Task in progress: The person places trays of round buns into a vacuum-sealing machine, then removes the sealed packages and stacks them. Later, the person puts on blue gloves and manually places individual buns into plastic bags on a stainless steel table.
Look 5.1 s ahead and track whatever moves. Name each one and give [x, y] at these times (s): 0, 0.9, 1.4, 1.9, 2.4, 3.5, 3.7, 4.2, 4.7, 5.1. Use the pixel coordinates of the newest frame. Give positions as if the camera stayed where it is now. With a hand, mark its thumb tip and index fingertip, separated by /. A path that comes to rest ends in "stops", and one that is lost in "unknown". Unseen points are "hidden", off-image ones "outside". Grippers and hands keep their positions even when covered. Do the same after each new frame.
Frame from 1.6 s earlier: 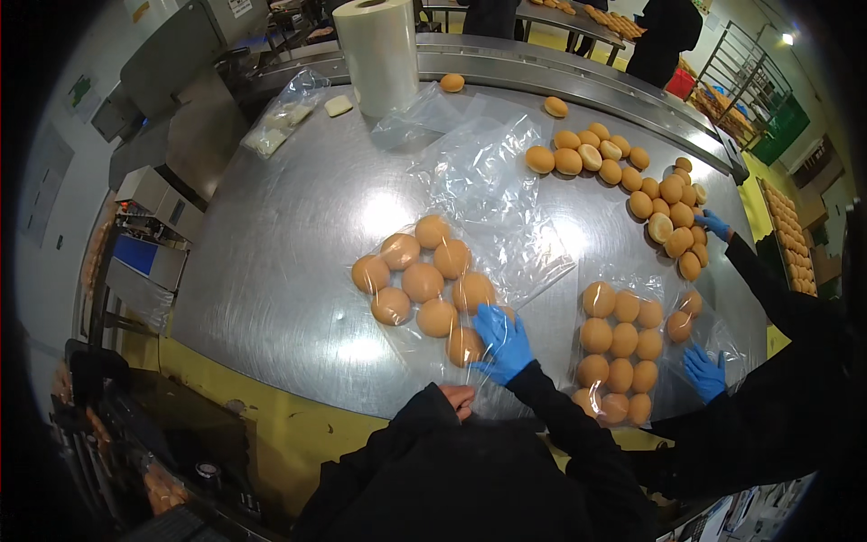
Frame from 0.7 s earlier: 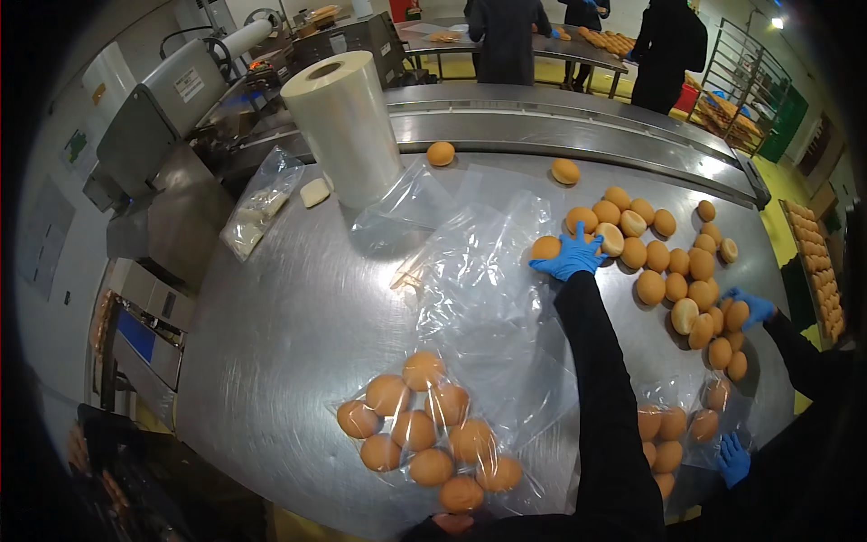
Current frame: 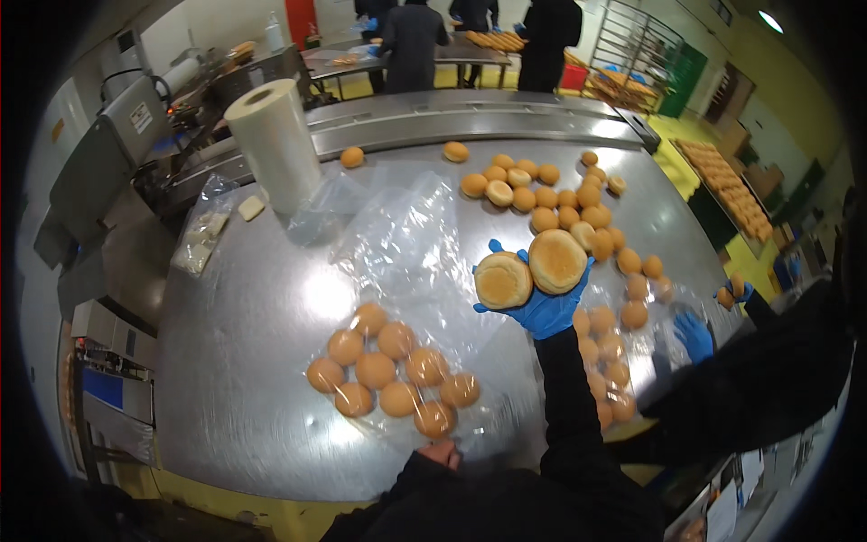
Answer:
clear plastic bag of buns: [390, 373] [388, 385] [393, 389] [392, 394] [390, 390] [382, 399] [397, 413] [403, 413] [410, 413] [545, 395]
round golden bun: [503, 280] [430, 454] [415, 451] [392, 431] [375, 418] [372, 428] [393, 447] [399, 452] [416, 451] hidden
round golden bun: [557, 260] [464, 448] [461, 456] [426, 448] [401, 443] [402, 453] [427, 466] [434, 472] [457, 458] hidden
left hand: [458, 457]/[453, 455] [451, 479]/[442, 468] [427, 478]/[420, 470] [437, 488]/[431, 482] [434, 486]/[429, 479] [433, 499]/[430, 487] [459, 511]/[461, 498] [316, 374]/[317, 379] [330, 405]/[331, 410] [521, 485]/[522, 485]
right hand: [591, 264]/[527, 249] [455, 460]/[469, 431] [475, 455]/[475, 466] [442, 455]/[442, 463] [416, 454]/[419, 456] [459, 451]/[451, 457] [472, 435]/[470, 446] [473, 445]/[492, 444] [486, 401]/[482, 405] [553, 301]/[553, 307]

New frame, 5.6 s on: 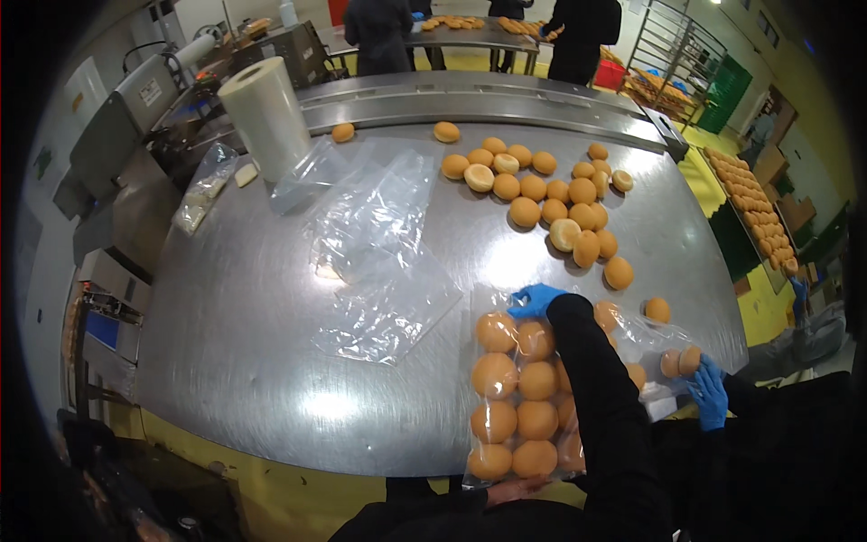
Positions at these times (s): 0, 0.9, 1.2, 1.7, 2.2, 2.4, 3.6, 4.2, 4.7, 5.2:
clear plastic bag of buns: [522, 396] [268, 396] [188, 383] [170, 375] [152, 359] stops
clear plastic bag of twelve buns: [558, 413] [297, 409] [206, 390] [189, 382] [166, 370] stops
empty clear plastic bag: [386, 309] [386, 309] [386, 309] [386, 309] [312, 305] [321, 350] [350, 325] [335, 376] [359, 379] [341, 393]
round bun with pale underside: [564, 234] [564, 234] [564, 234] [564, 234] [564, 234] [564, 234] [564, 234] [564, 234] [550, 234] [530, 250]
round golden bun: [585, 248] [585, 248] [585, 248] [585, 248] [585, 248] [585, 248] [585, 248] [585, 248] [579, 255] [565, 246]
left hand: [545, 477]/[556, 482] [248, 440]/[263, 434] [166, 411]/[177, 405] [147, 415]/[155, 409] [167, 369]/[161, 364] [267, 364]/[258, 341] [290, 346]/[293, 344] [421, 447]/[422, 434] [418, 451]/[408, 438] [384, 462]/[374, 458]
right hand: [511, 313]/[519, 297] [258, 323]/[279, 316] [180, 319]/[197, 312] [158, 303]/[168, 292] [316, 345]/[329, 320] [342, 380]/[359, 356] [398, 340]/[417, 311] [536, 246]/[571, 236] [537, 238]/[568, 218] [559, 238]/[577, 240]

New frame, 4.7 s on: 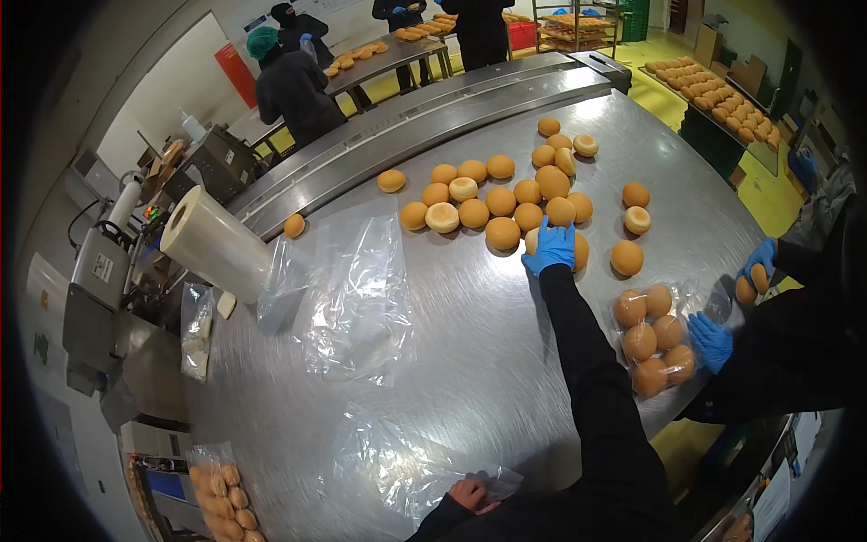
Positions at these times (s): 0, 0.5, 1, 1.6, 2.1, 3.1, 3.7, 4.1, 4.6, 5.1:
empty clear plastic bag: [413, 467] [405, 479] [394, 479] [392, 472] [371, 502] [387, 478] [396, 484] [403, 477] [385, 481] [395, 479]
round bun with pale underside: [538, 243] [525, 267] [512, 272] [501, 341] [497, 365] [507, 408] hidden outside outside outside
round golden bun: [576, 252] [558, 248] [554, 255] [548, 263] stops
left hand: [496, 502]/[482, 494] [470, 519]/[459, 518] [469, 518]/[458, 518] [471, 520]/[463, 519] [503, 511]/[491, 505] [439, 517]/[421, 508] [452, 531]/[448, 515] [443, 521]/[441, 513] [447, 500]/[437, 496] [475, 506]/[464, 507]
right hand: [527, 253]/[549, 218] [549, 244]/[567, 234] [509, 289]/[532, 251] [504, 351]/[535, 307] [488, 445]/[486, 401] [498, 412]/[511, 382] unknown

